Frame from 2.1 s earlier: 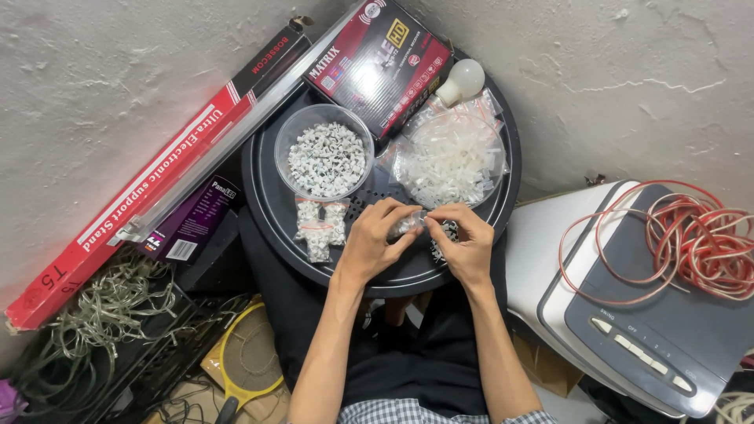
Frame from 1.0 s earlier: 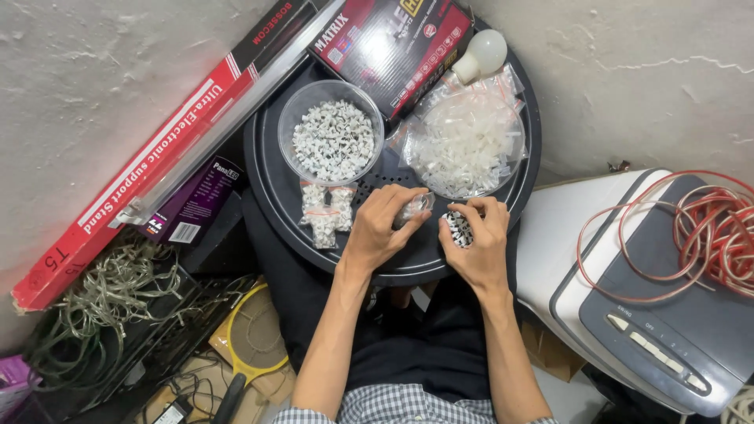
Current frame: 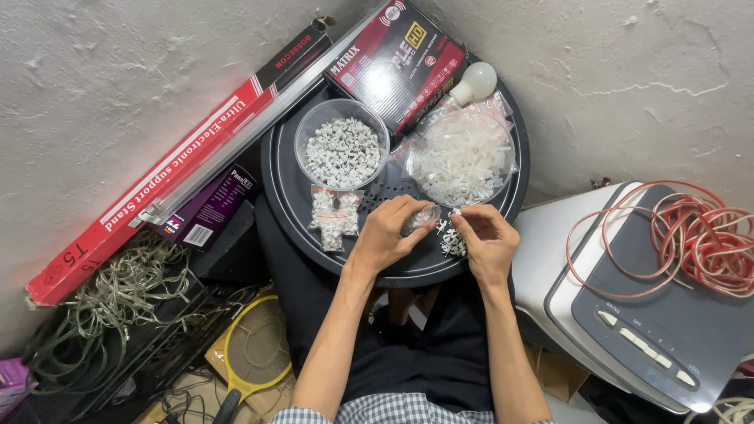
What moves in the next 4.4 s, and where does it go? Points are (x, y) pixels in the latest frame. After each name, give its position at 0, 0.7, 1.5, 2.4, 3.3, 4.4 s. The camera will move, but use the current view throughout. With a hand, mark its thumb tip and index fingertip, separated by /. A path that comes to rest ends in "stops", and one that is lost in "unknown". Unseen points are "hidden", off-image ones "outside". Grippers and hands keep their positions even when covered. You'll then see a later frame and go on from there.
right hand: (451, 218)/(461, 212) (437, 216)/(445, 211) (453, 213)/(456, 213) (441, 213)/(444, 212) (449, 217)/(436, 210) (435, 215)/(430, 214)

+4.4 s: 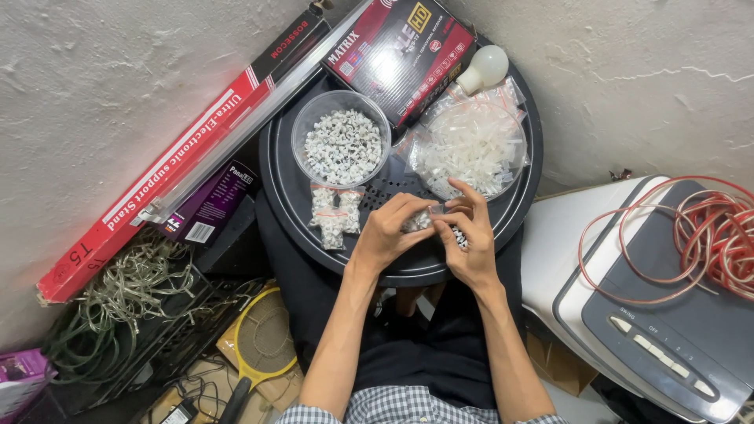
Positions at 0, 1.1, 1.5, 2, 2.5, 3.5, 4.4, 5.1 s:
small clear zip bag of white clips: (422, 219) (412, 206) (415, 209) (416, 213) (421, 217) (419, 220) (419, 217) (415, 214)
left hand: (438, 227)/(432, 207) (430, 211)/(423, 189) (431, 213)/(426, 193) (434, 218)/(428, 199) (437, 223)/(431, 203) (433, 228)/(429, 201) (433, 223)/(428, 203) (433, 219)/(425, 199)
right hand: (435, 217)/(430, 215) (442, 229)/(448, 218) (438, 225)/(444, 215) (457, 220)/(456, 212) (456, 196)/(463, 192) (439, 217)/(430, 203) (438, 223)/(427, 210) (441, 219)/(445, 214)

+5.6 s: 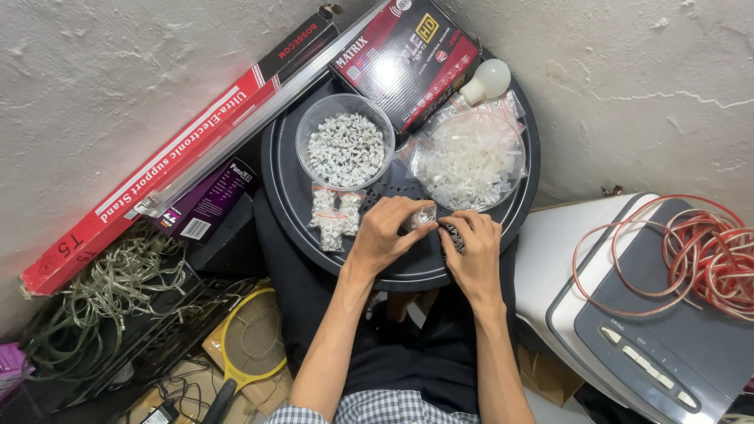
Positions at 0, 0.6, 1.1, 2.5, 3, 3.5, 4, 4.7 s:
right hand: (441, 229)/(439, 221) (446, 222)/(453, 220) (463, 225)/(455, 212) (451, 213)/(455, 210) (454, 223)/(442, 211) (449, 233)/(437, 215) (485, 217)/(476, 226) (448, 220)/(444, 217)

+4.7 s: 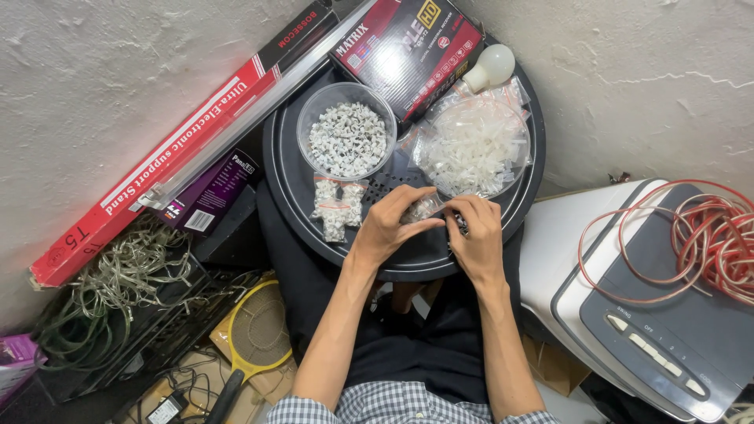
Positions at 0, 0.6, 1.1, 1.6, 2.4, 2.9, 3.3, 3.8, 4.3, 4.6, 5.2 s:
small clear zip bag of white clips: (422, 208) (425, 214) (422, 212) (423, 213) (422, 213) (422, 215) (422, 213) (406, 201) (411, 197) stops
small white cable clip: hidden hidden hidden hidden hidden (468, 212) (464, 205) (451, 193) (450, 187) (437, 187) hidden
left hand: (442, 222)/(434, 189) (440, 226)/(438, 197) (437, 221)/(433, 198) (440, 221)/(436, 200) (438, 220)/(435, 200) (438, 221)/(434, 201) (438, 218)/(434, 198) (420, 204)/(421, 175) (419, 205)/(421, 175) (422, 199)/(425, 175) (425, 204)/(431, 183)
right hand: (448, 211)/(443, 207) (442, 204)/(449, 202) (446, 209)/(439, 201) (448, 216)/(442, 202) (458, 218)/(454, 216) (470, 213)/(468, 209) (470, 202)/(472, 196) (451, 192)/(454, 186) (449, 185)/(453, 179) (436, 188)/(440, 183) (426, 193)/(425, 189)

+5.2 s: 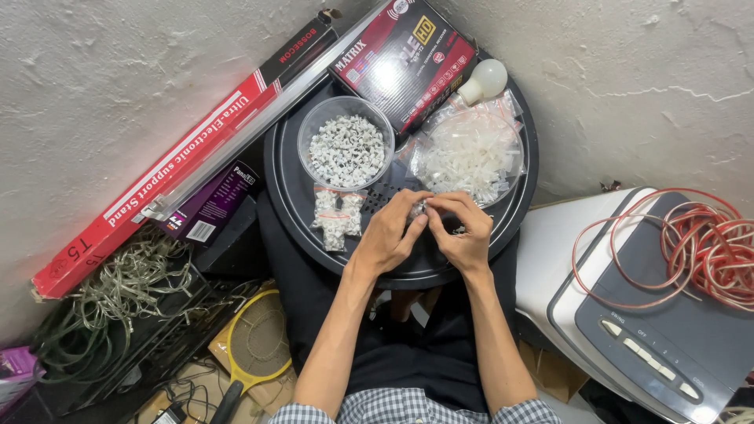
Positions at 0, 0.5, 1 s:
right hand: (428, 205)/(427, 201) (423, 218)/(420, 213) (418, 218)/(416, 205)

